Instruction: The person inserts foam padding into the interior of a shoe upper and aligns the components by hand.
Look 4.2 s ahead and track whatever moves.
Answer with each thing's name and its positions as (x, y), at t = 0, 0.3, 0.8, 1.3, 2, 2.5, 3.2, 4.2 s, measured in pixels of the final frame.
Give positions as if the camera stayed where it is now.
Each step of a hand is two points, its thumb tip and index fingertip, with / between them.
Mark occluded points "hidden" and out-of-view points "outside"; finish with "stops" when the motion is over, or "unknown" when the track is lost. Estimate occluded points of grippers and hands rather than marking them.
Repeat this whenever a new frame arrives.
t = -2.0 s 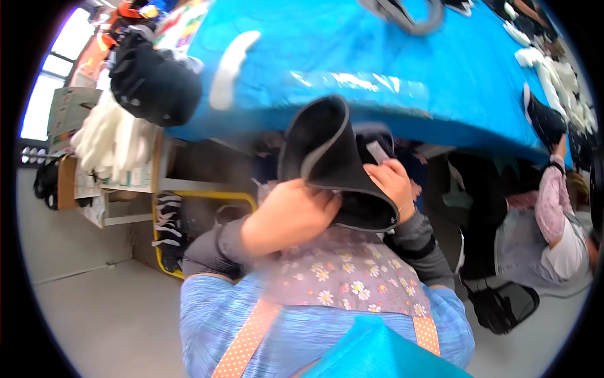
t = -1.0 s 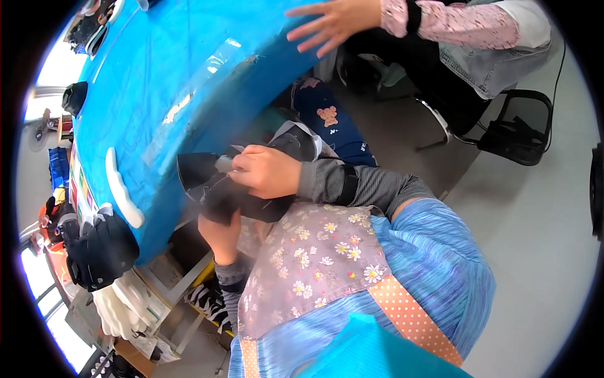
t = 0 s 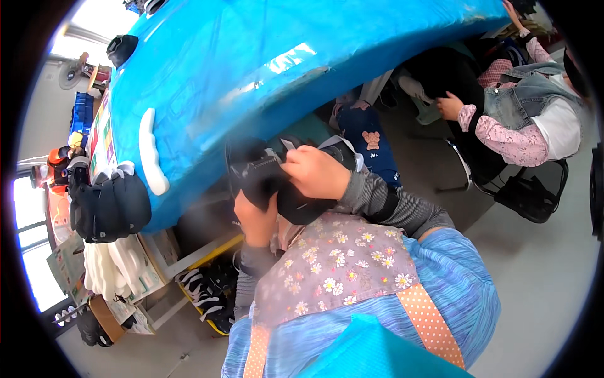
black shoe upper: (283, 184) (283, 182) (290, 186) (290, 188) (285, 195) (286, 194) (295, 186) (300, 167)
left hand: (273, 187)/(264, 178) (269, 173)/(261, 168) (271, 172)/(269, 167) (265, 184)/(262, 180) (250, 191)/(247, 187) (250, 194)/(246, 189) (271, 180)/(268, 175) (280, 180)/(238, 167)
right hand: (291, 178)/(286, 172) (279, 164)/(280, 160) (276, 163)/(279, 160) (381, 134)/(383, 126) (379, 141)/(379, 131) (424, 124)/(403, 112) (414, 121)/(411, 125) (402, 104)/(401, 115)

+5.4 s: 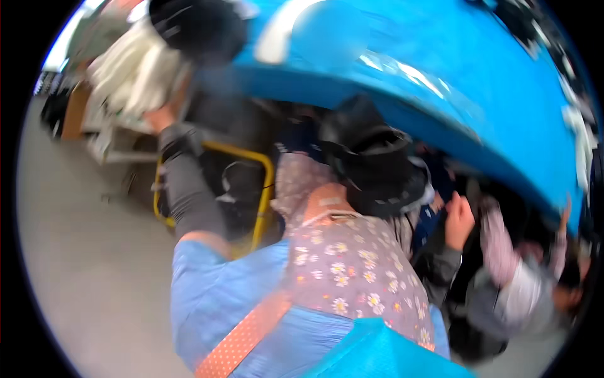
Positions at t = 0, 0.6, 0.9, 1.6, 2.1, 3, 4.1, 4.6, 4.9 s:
small yellow-brown rubber lump: hidden hidden hidden (451, 204) (445, 197) (446, 196) (442, 199) (444, 200) (451, 191)
left hand: (165, 89)/(150, 94) (147, 108)/(142, 113) (197, 114)/(194, 107) (446, 199)/(446, 187) (448, 178)/(451, 159) (451, 182)/(455, 166) stops
right hand: (458, 199)/(453, 212) (461, 211)/(458, 221) (459, 211)/(461, 210) (447, 208)/(453, 207) (444, 201)/(448, 198) (444, 197)/(448, 195) (441, 202)/(444, 201) (440, 204)/(444, 202) (447, 196)/(450, 194)

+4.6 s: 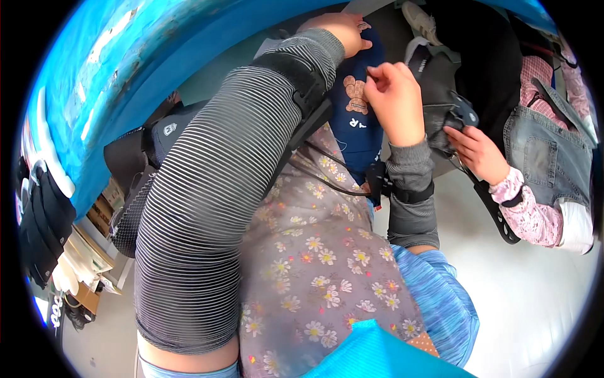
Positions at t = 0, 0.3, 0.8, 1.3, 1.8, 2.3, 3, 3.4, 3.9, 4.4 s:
small yellow-brown rubber lump: (369, 72) (369, 54) (373, 56) (377, 57) (372, 57) (380, 73) (434, 91) (450, 104) (448, 92) (499, 95)
left hand: (364, 40)/(353, 14) (365, 41)/(354, 14) (370, 40)/(358, 14) (369, 41)/(358, 14) (369, 39)/(357, 14) (368, 41)/(356, 14) (363, 37)/(351, 9) (351, 37)/(334, 14) (319, 17)/outside (362, 15)/outside
right hand: (368, 81)/(371, 73) (368, 66)/(371, 59) unknown

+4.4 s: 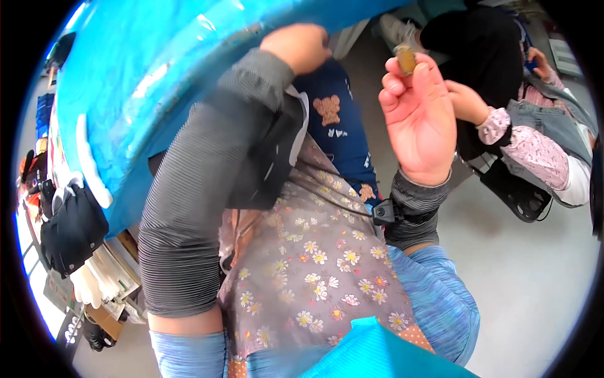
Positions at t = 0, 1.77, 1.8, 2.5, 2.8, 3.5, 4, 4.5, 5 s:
left hand: (324, 53)/(316, 37) (129, 272)/(132, 271) (130, 275)/(132, 274) (164, 234)/(157, 231) (166, 221)/(160, 215) (179, 222)/(173, 213) (176, 216)/(169, 206) (180, 212)/(175, 204) (171, 218)/(170, 213)
right hand: (424, 68)/(409, 57) (453, 64)/(435, 82) (457, 64)/(440, 86) (385, 55)/(393, 68) (391, 58)/(386, 76) (346, 76)/(357, 47) (373, 116)/(378, 123) (337, 113)/(332, 90) (401, 76)/(383, 78)

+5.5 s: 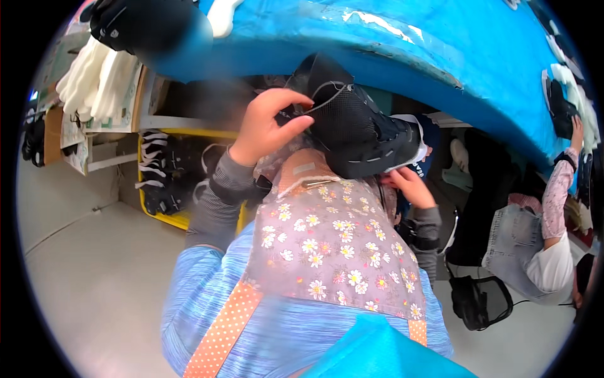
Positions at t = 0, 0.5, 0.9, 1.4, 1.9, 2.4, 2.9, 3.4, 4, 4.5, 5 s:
black shoe upper: (359, 128) (346, 120) (358, 123) (367, 128) (367, 129) (360, 124) (366, 124) (373, 118) (367, 128) (366, 122) (350, 120)
left hand: (309, 120)/(306, 100) (348, 113)/(341, 97) (344, 101)/(330, 93) (352, 85)/(341, 83) (350, 83)/(341, 80) (354, 83)/(343, 80) (369, 83)/(350, 86) (380, 86)/(362, 86) (372, 86)/(352, 85) (370, 80)/(348, 80) (346, 79)/(337, 77)
right hand: (393, 169)/(386, 166) (379, 138)/(362, 129) (396, 137)/(386, 126) (412, 145)/(384, 126) (400, 152)/(376, 132) (380, 146)/(361, 124) (372, 147)/(353, 129) (390, 148)/(373, 125) (376, 144)/(356, 129) (381, 143)/(358, 125) (367, 140)/(349, 125)

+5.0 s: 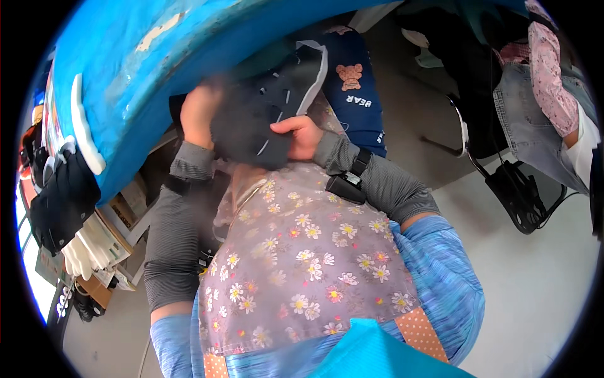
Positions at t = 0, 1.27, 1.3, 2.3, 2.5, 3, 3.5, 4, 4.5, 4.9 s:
black shoe upper: (257, 109) (258, 105) (258, 104) (259, 103) (262, 101) (264, 103) (266, 100) (264, 103) (266, 101) (259, 109)
left hand: (220, 79)/(215, 82) (222, 68)/(213, 87) (216, 68)/(207, 89) (220, 74)/(212, 92) (226, 78)/(216, 99) (228, 82)/(217, 95) (233, 80)/(224, 95) (226, 79)/(221, 95) (237, 73)/(226, 89) (228, 80)/(219, 98)
right hand: (276, 125)/(251, 122) (290, 111)/(261, 116) (290, 111)/(260, 116) (291, 111)/(260, 111) (295, 112)/(264, 107) (297, 116)/(265, 111) (293, 115)/(267, 110) (294, 116)/(266, 108) (289, 114)/(265, 115) (293, 109)/(262, 112)

